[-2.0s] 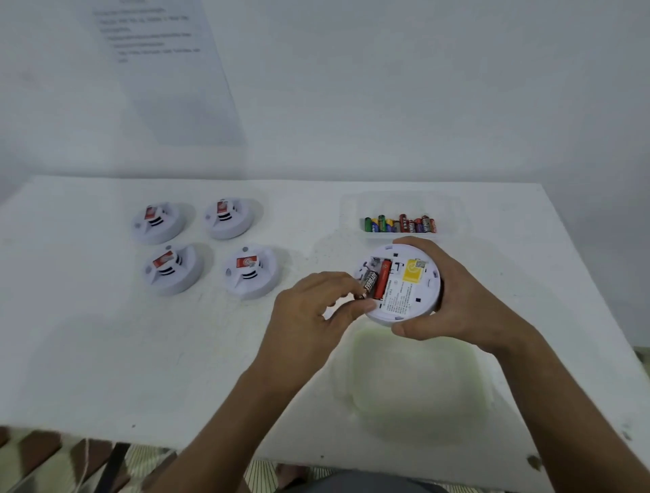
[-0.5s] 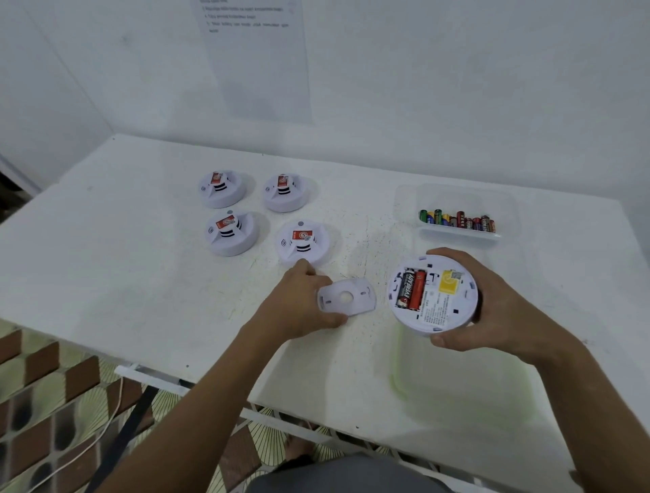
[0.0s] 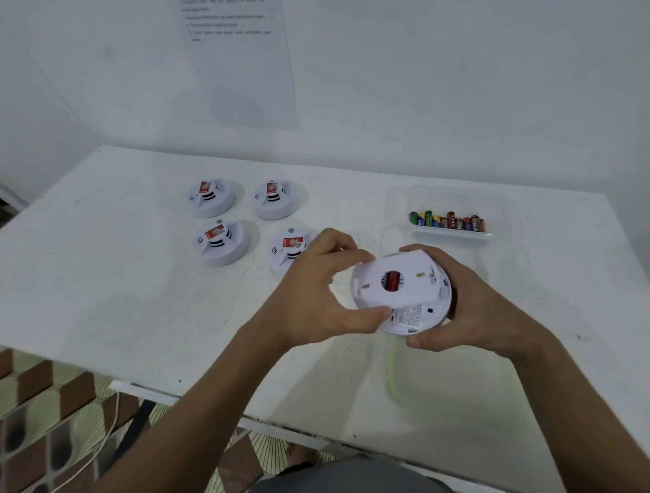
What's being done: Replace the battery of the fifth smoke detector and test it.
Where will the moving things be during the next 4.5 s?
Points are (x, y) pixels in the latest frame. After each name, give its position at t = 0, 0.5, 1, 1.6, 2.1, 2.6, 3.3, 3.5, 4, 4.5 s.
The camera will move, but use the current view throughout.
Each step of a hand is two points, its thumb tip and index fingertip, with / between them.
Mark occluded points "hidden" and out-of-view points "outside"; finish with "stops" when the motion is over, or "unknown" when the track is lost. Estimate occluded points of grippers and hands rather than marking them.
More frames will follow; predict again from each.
white round smoke detector: (408, 295) (410, 288) (415, 294) (410, 296) (411, 288) (397, 290) (395, 289) (394, 289) (394, 277) (395, 272)
white detector back plate: (394, 281) (406, 284) (412, 291) hidden hidden hidden hidden hidden hidden hidden
left hand: (386, 315)/(376, 264) (401, 313)/(397, 250) (382, 319)/(404, 265) (386, 293)/(392, 229) (393, 331)/(399, 249) (374, 332)/(382, 257) (371, 329)/(381, 258) (369, 331)/(381, 258) (383, 315)/(389, 240) (380, 310)/(386, 232)
right hand: (409, 344)/(395, 259) (411, 337)/(397, 252) (418, 338)/(396, 257) (410, 347)/(404, 253) (406, 344)/(407, 247) (395, 347)/(394, 252) (393, 344)/(394, 250) (391, 344)/(393, 250) (388, 329)/(396, 241) (389, 326)/(398, 238)

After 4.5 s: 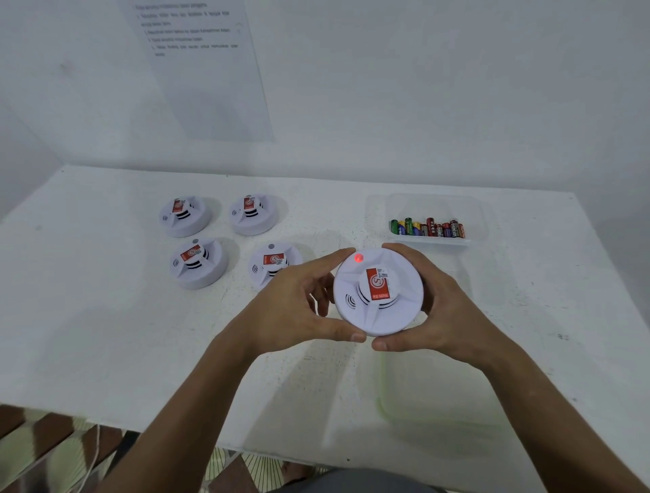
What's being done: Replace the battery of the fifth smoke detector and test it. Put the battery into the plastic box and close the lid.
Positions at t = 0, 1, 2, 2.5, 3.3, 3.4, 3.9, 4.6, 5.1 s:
white round smoke detector: (378, 291) (379, 287) (369, 284) (343, 247) (319, 215) stops
clear lid with green rim: (445, 381) (445, 381) (445, 381) (445, 381) (445, 381) (445, 381) (445, 381) (440, 384) (470, 286)
left hand: (365, 330)/(367, 248) (367, 321)/(369, 245) (356, 319)/(354, 242) (336, 282)/(339, 223) (310, 238)/(309, 218) (311, 243)/(307, 221) (370, 249)/(362, 211) (419, 375)/(390, 336) (452, 285)/(409, 239)
right hand: (376, 344)/(379, 252) (378, 339)/(381, 252) (368, 331)/(370, 248) (337, 290)/(343, 216) (318, 243)/(331, 204) (321, 248)/(331, 215) (383, 264)/(402, 214) (472, 403)/(495, 349) (498, 315)/(540, 256)

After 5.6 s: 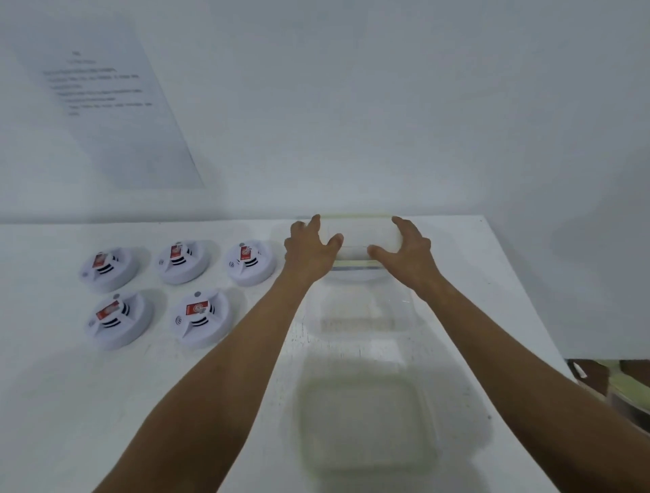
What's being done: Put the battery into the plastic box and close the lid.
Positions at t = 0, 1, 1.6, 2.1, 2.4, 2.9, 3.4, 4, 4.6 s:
clear lid with green rim: (366, 423) (366, 423) (366, 423) (366, 423) (366, 423) (366, 423) (366, 423) (369, 418) (367, 308)
left hand: (341, 231)/(316, 215) (339, 224)/(315, 207) (348, 264)/(344, 199) (344, 260)/(345, 196) (343, 260)/(348, 198) (348, 229)/(317, 203) (343, 248)/(338, 223) outside/(324, 380) (352, 376)/(322, 268)
right hand: (369, 245)/(395, 217) (369, 242)/(389, 209) (364, 261)/(367, 204) (365, 259)/(367, 199) (370, 258)/(364, 197) (367, 260)/(386, 197) (380, 265)/(391, 216) outside/(413, 376) (397, 377)/(413, 276)

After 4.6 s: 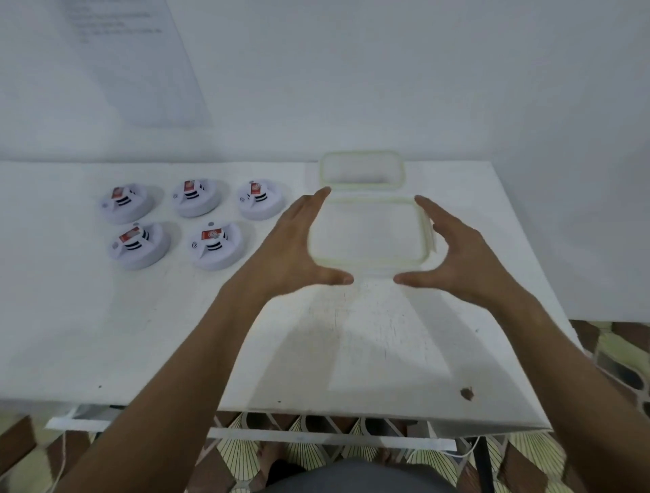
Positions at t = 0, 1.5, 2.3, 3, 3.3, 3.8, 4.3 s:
clear lid with green rim: (362, 170) (362, 170) (362, 170) (361, 175) (361, 183) (360, 187) (344, 181)
clear plastic box of batteries: (362, 180) (362, 180) (362, 180) (361, 187) (361, 194) (360, 198) (344, 191)
left hand: (354, 281)/(329, 187) (347, 264)/(344, 205) (354, 226)/(321, 203) (331, 186)/(321, 169) (327, 195)/(319, 177) (325, 198)/(317, 179) (252, 204)/(247, 173)
right hand: (395, 284)/(414, 197) (386, 262)/(377, 201) (377, 268)/(393, 215) (393, 185)/(404, 170) (390, 195)/(403, 181) (396, 205)/(406, 186) (322, 203)/(332, 161)

